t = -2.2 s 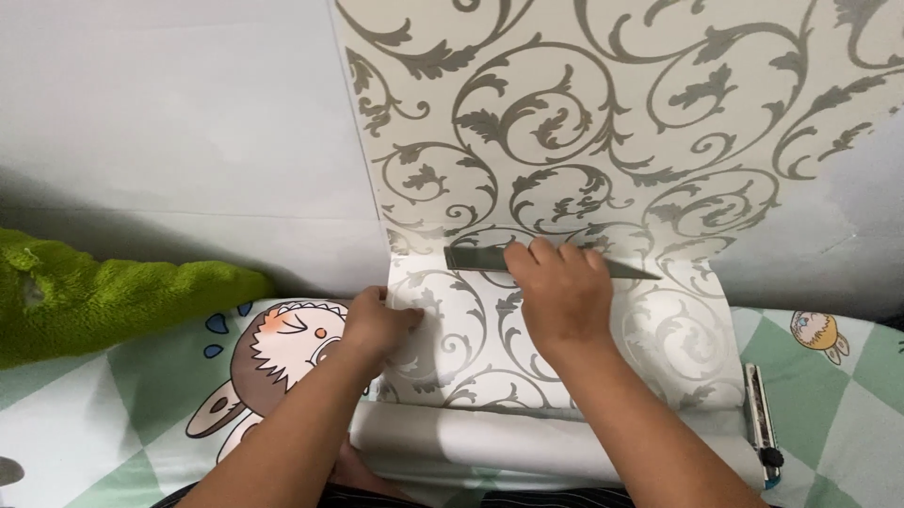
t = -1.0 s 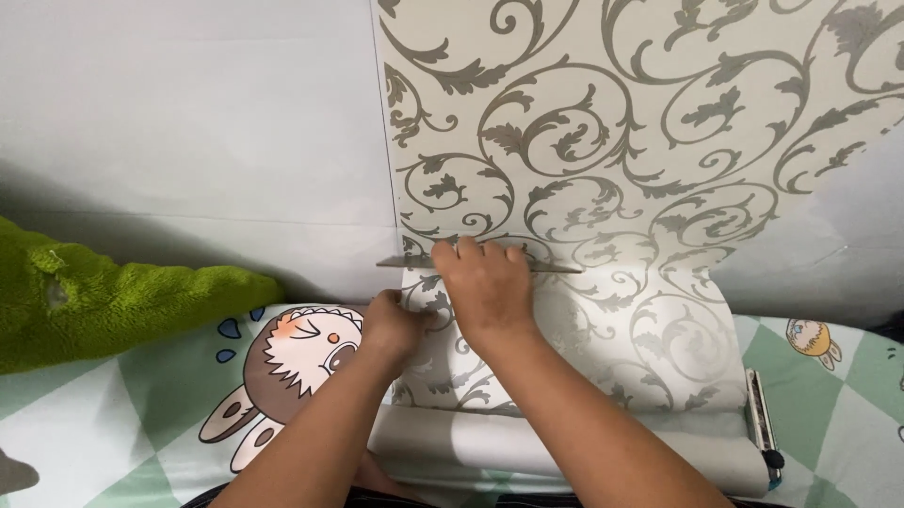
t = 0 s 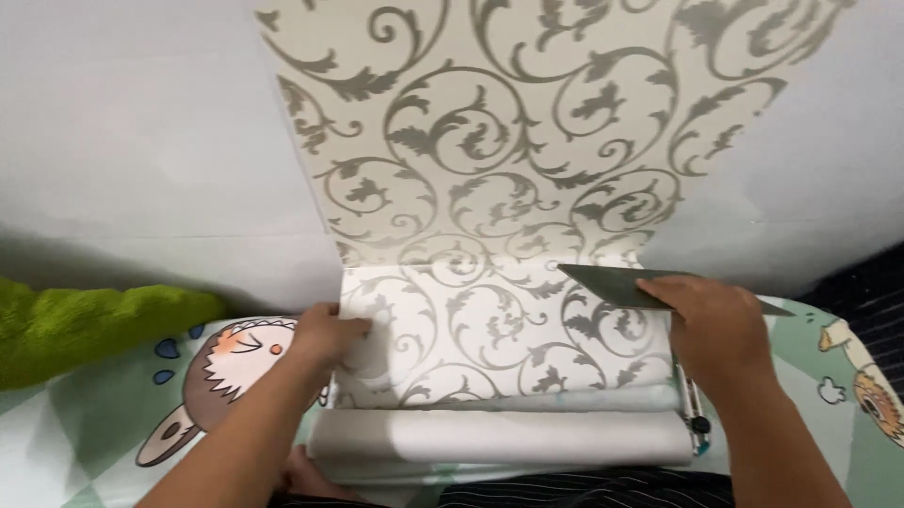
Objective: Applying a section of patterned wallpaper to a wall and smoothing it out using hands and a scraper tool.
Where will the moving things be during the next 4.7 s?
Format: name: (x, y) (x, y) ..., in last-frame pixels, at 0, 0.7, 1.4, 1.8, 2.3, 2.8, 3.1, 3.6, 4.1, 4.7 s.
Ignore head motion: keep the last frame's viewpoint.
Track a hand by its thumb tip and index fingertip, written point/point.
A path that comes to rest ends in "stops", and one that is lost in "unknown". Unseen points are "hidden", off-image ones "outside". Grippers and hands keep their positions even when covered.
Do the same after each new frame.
green gridded scraper board: (661, 289) (629, 271) (614, 266) (617, 264) (621, 266) (625, 263) (633, 266) (750, 272) (680, 243) (710, 244)
patterned wallpaper sheet: (494, 206) (484, 206) stops
right hand: (682, 313)/(644, 284) (635, 290)/(597, 270) (620, 284)/(585, 265) (632, 280)/(594, 261) (624, 283)/(595, 264) (623, 282)/(601, 258) (626, 282)/(606, 259) (738, 300)/(759, 295) (675, 264)/(708, 235) (712, 253)/(728, 245)

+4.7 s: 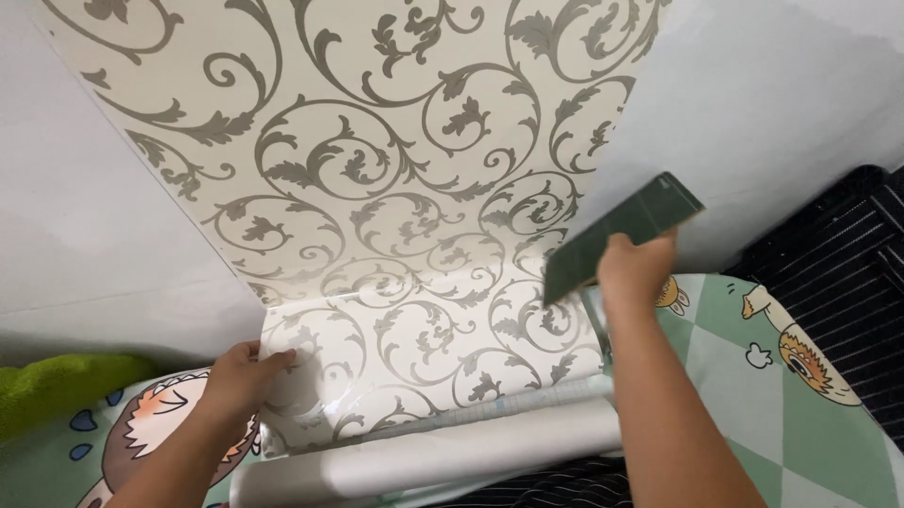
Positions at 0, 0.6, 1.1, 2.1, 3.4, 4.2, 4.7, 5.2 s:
green gridded scraper board: (621, 234) (639, 237) (649, 217) (638, 229) (634, 233) (653, 218) (651, 218) (645, 211)
right hand: (624, 243)/(639, 233) (662, 230)/(674, 232) (663, 224)/(678, 220) (646, 227)/(662, 221) (651, 227)/(671, 210) (657, 221)/(678, 199) (653, 225)/(675, 197) (646, 222)/(663, 190)

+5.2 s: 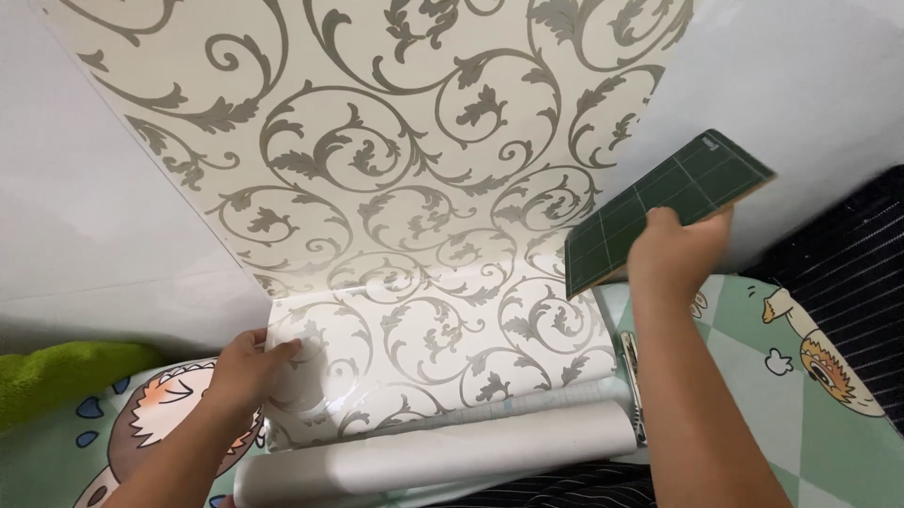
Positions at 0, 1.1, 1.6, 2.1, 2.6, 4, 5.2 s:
green gridded scraper board: (665, 210) (643, 225) (653, 220) (663, 226) (657, 200) (509, 261) (500, 260)
right hand: (666, 221)/(686, 189) (643, 242)/(657, 213) (656, 231)/(670, 209) (673, 229)/(691, 223) (651, 226)/(668, 202) (499, 256)/(494, 260) (494, 254)/(484, 264)

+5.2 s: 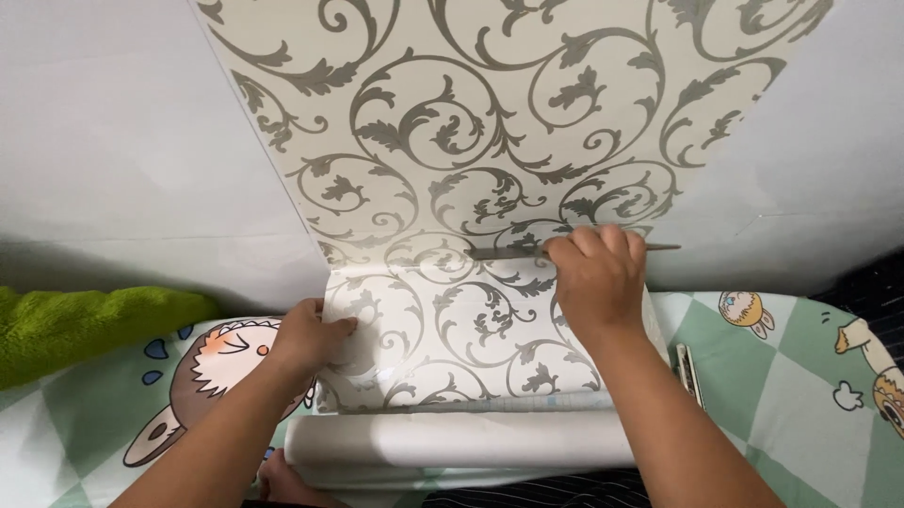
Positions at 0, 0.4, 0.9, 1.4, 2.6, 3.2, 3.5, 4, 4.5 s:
green gridded scraper board: (569, 251) (568, 252) (548, 253) (520, 262) (467, 263) (421, 264) (384, 265) (579, 272) (610, 265)
left hand: (361, 325)/(332, 312) (360, 323)/(333, 311) (360, 324)/(333, 311) (361, 325)/(333, 312) (363, 325)/(337, 316) (366, 327)/(340, 317) (368, 325)/(341, 316) (352, 326)/(340, 316) (351, 301)/(333, 250)
right hand: (563, 244)/(552, 254) (564, 245)/(550, 255) (547, 246)/(535, 258) (515, 258)/(504, 271) (459, 254)/(443, 266) (415, 252)/(401, 270) (376, 253)/(369, 272) (589, 281)/(593, 270) (615, 276)/(602, 263)

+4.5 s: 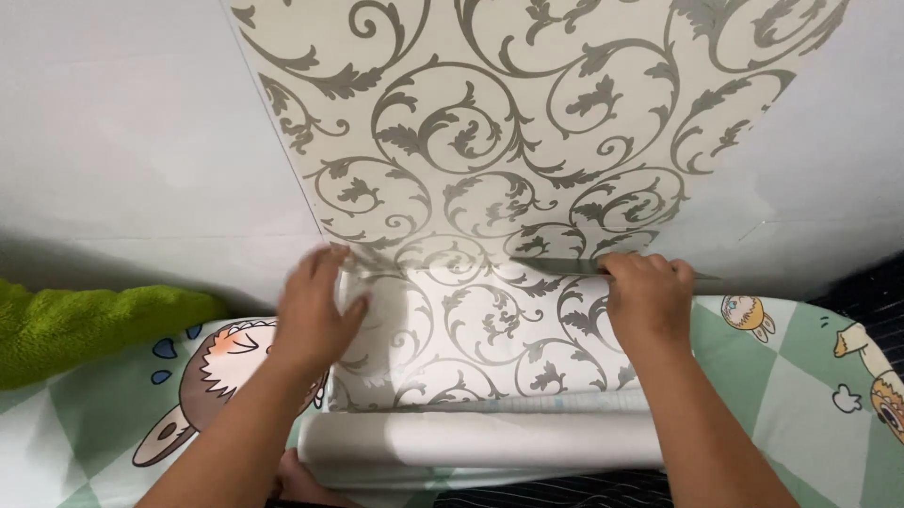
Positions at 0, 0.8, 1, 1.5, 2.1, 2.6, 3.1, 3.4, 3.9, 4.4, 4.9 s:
green gridded scraper board: (610, 268) (577, 262) (571, 270) (559, 262) (539, 271) (545, 271) (581, 253) (568, 267) (583, 262) (614, 259) (646, 236)
left hand: (363, 300)/(346, 251) (384, 293)/(354, 214) (386, 290)/(354, 214) (382, 290)/(355, 213) (382, 291)/(352, 213) (377, 294)/(352, 214) (374, 295)/(353, 217) (374, 294)/(353, 217) (373, 295)/(352, 217) (374, 297)/(353, 219) (366, 304)/(353, 221)
right hand: (615, 279)/(603, 267) (577, 269)/(558, 263) (572, 275)/(553, 267) (562, 260)/(544, 261) (535, 270)/(518, 270) (545, 272)/(529, 272) (577, 253)/(565, 252) (567, 266)/(549, 267) (580, 261)/(572, 261) (609, 260)/(598, 255) (659, 239)/(639, 228)

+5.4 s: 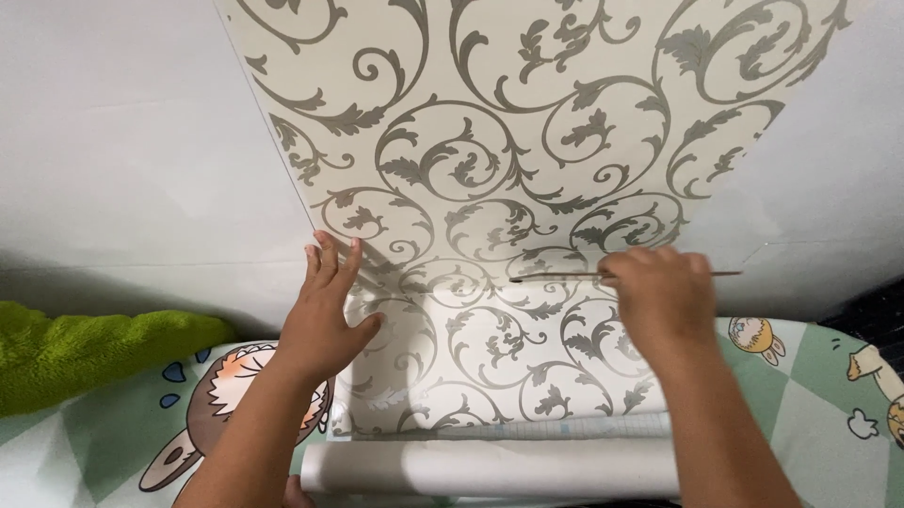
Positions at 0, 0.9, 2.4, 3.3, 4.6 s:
green gridded scraper board: (624, 277) (587, 283) (764, 406) stops
left hand: (379, 317)/(356, 240) (381, 316)/(356, 238) (355, 351)/(325, 339) (361, 317)/(340, 302) (386, 308)/(364, 325)
right hand: (619, 278)/(611, 276) (576, 289)/(573, 286) (664, 336)/(687, 334) (650, 308)/(656, 313) (675, 292)/(645, 315)

